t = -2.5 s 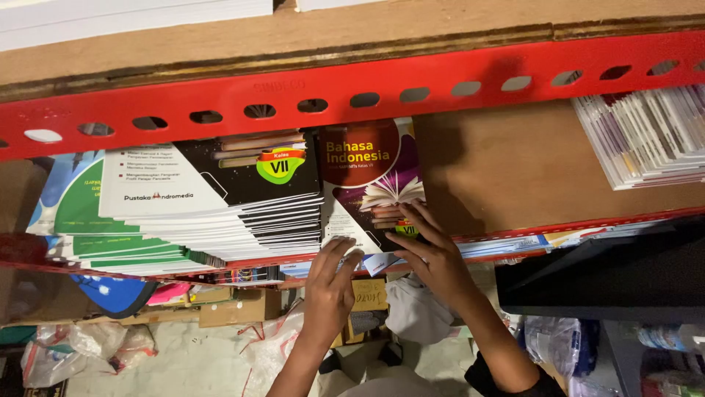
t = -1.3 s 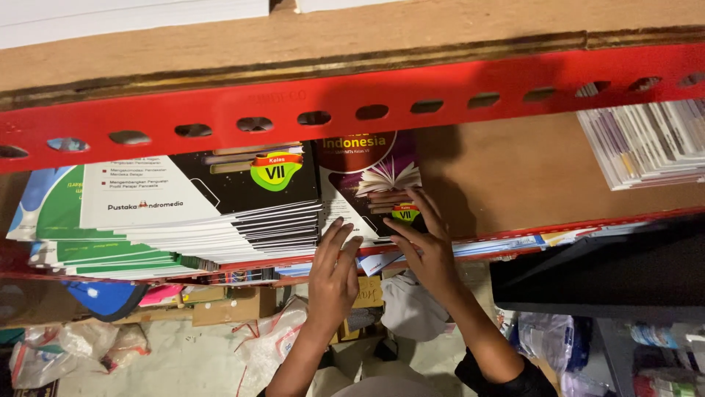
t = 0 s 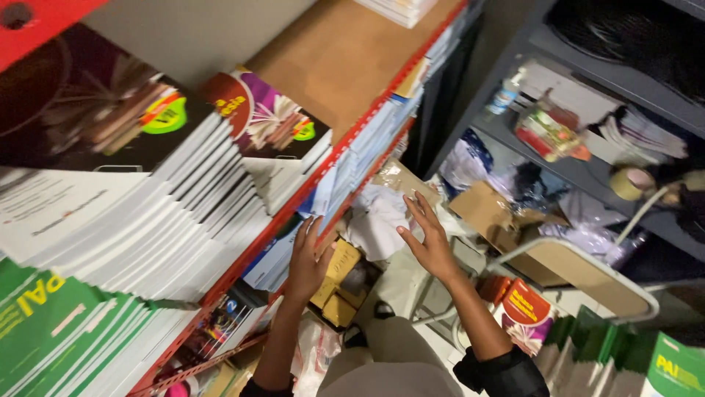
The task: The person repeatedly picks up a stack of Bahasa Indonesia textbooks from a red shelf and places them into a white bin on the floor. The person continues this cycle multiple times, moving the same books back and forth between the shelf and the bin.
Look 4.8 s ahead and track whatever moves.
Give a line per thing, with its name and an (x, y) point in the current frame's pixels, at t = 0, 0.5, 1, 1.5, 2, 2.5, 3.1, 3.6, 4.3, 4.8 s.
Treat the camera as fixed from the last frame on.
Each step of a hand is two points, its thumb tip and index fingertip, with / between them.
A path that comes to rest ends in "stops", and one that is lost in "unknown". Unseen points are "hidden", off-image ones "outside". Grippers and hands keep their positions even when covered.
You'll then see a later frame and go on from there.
Bahasa Indonesia textbook: (524, 320) (524, 320) (524, 320) (524, 320) (524, 320) (524, 320) (524, 320) (555, 286) (556, 285) (547, 291)
left hand: (333, 243)/(319, 217) (378, 256)/(363, 223) (469, 284)/(456, 252) (525, 311)/(512, 280) (550, 309)/(541, 284) (544, 304)/(533, 280) (542, 300)/(532, 280) (551, 292)/(538, 268) (547, 287)/(540, 269) (536, 288)/(537, 274)
right hand: (397, 231)/(404, 197) (451, 256)/(461, 228) (544, 297)/(550, 267) (604, 332)/(615, 307) (621, 333)/(638, 312) (604, 324)/(614, 307) (576, 314)/(593, 299) (565, 307)/(593, 294) (560, 311)/(582, 289) (551, 317)/(569, 295)

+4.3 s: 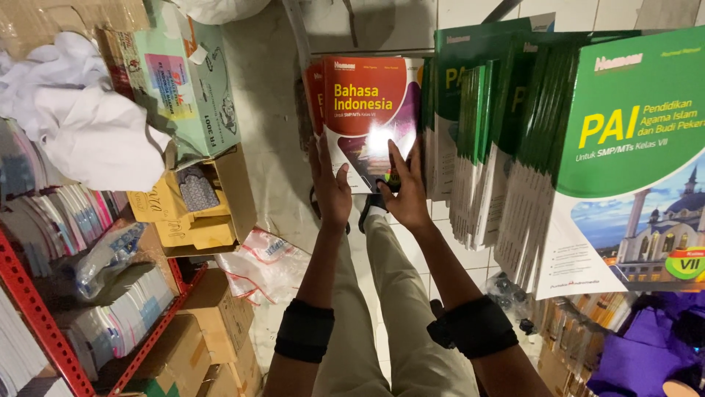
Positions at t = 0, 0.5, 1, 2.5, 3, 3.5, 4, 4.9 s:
Bahasa Indonesia textbook: (371, 125) (365, 138) (362, 161) (326, 239) (196, 325) outside hidden hidden
left hand: (346, 161)/(323, 138) (329, 178)/(319, 153) (325, 201)/(310, 177) outside/(7, 321) unknown
right hand: (379, 186)/(391, 139) (372, 201)/(380, 155) (379, 203)/(397, 162) (469, 392)/(587, 238) outside/(579, 256) unknown

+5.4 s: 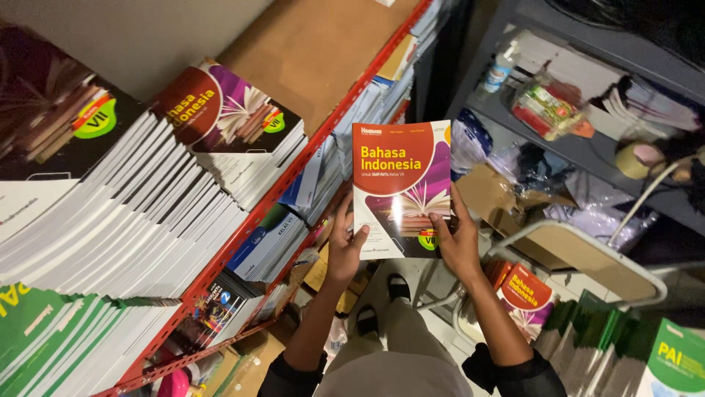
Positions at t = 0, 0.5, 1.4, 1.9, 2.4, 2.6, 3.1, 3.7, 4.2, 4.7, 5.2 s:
Bahasa Indonesia textbook: (402, 190) (377, 169) (315, 159) (286, 164) (260, 143) (245, 129) (212, 106) (204, 103) (206, 116) stops
left hand: (369, 226)/(351, 193) (354, 212)/(328, 185) (313, 210)/(275, 195) (288, 218)/(263, 207) (270, 200)/(242, 188) (256, 185)/(233, 168) (253, 177)/(248, 146) (243, 164)/(235, 135) (258, 172)/(254, 153) (295, 211)/(285, 192) (343, 252)/(338, 228)
right hand: (432, 214)/(450, 182) (413, 188)/(424, 154) (356, 161)/(352, 124) (338, 156)/(330, 121) (319, 172)/(301, 152) (308, 160)/(290, 144) (274, 138)/(255, 121) (259, 129)/(240, 114) (280, 132)/(259, 107) (336, 192)/(329, 164) (394, 251)/(398, 224)

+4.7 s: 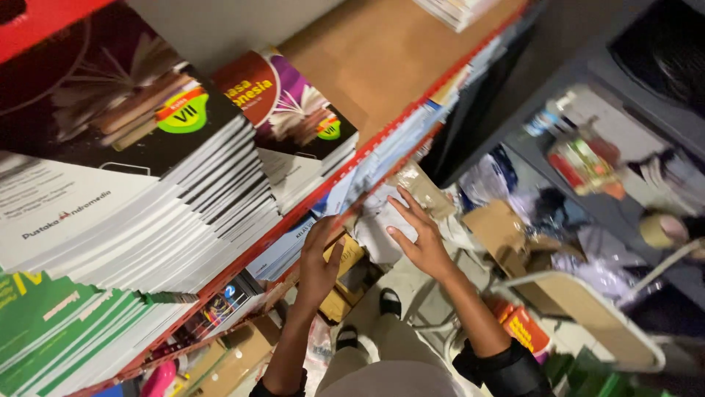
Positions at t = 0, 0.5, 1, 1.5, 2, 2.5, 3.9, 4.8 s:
Bahasa Indonesia textbook: (525, 334) (525, 334) (525, 334) (525, 334) (525, 334) (525, 334) (570, 310) (562, 308)
left hand: (340, 240)/(334, 217) (375, 289)/(373, 260) (428, 306)/(427, 275) (495, 335)/(493, 308) (546, 347)/(537, 322) (560, 323)/(553, 309) (548, 318)/(547, 302) (550, 312)/(544, 290)
right hand: (389, 230)/(389, 199) (435, 306)/(445, 277) (485, 344)/(498, 319) (566, 379)/(580, 354) (620, 393)/(634, 371) (621, 361)/(629, 346) (574, 338)/(605, 328) (564, 337)/(592, 322)

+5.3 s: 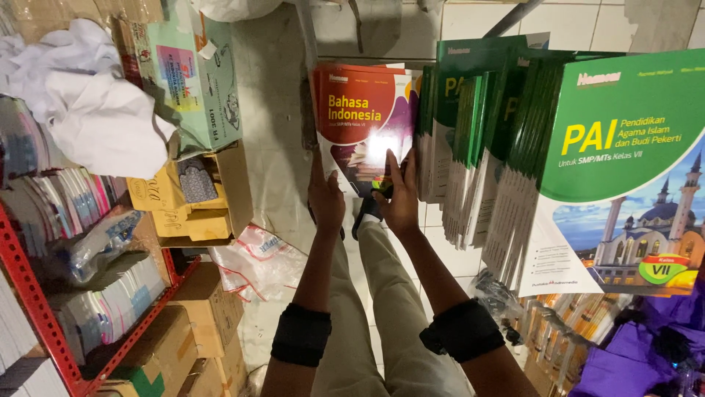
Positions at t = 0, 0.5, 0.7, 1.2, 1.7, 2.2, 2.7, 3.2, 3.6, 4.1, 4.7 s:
Bahasa Indonesia textbook: (365, 132) (357, 150) (354, 156) (341, 165) (337, 163) (332, 151) (203, 186) (16, 228) outside outside outside
left hand: (334, 173)/(317, 150) (334, 194)/(320, 166) (331, 200)/(314, 176) (307, 230)/(276, 194) (276, 299)/(229, 245) outside unknown
right hand: (374, 195)/(391, 149) (371, 194)/(390, 158) (375, 191)/(396, 158) (373, 217)/(401, 171) (387, 293)/(433, 221) outside unknown

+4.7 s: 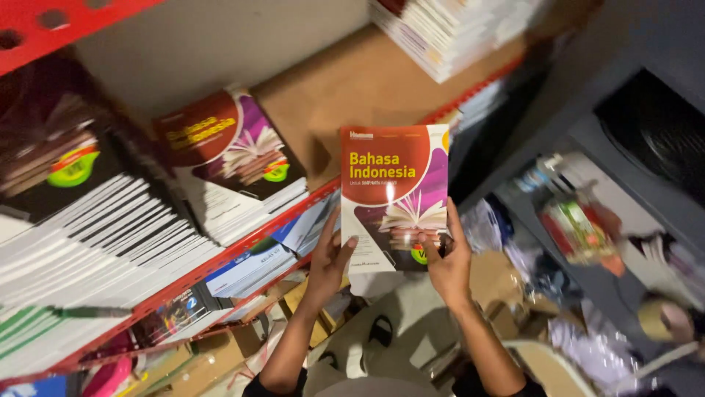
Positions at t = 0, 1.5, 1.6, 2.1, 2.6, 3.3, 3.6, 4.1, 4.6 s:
Bahasa Indonesia textbook: (394, 198) (257, 178) (255, 176) (240, 155) (230, 138) (228, 136) (225, 139) stops
left hand: (355, 241)/(340, 206) (234, 225)/(222, 210) (228, 221)/(219, 207) (251, 216)/(245, 205) (242, 216)/(240, 189) (237, 211)/(234, 177) (237, 212)/(236, 183) (266, 224)/(257, 204) (296, 223)/(282, 197)
right hand: (421, 236)/(447, 201) (306, 222)/(287, 191) (305, 217)/(287, 191) (286, 199)/(266, 178) (277, 184)/(256, 165) (269, 174)/(249, 157) (267, 175)/(249, 156) (298, 191)/(286, 162) (339, 213)/(333, 180)

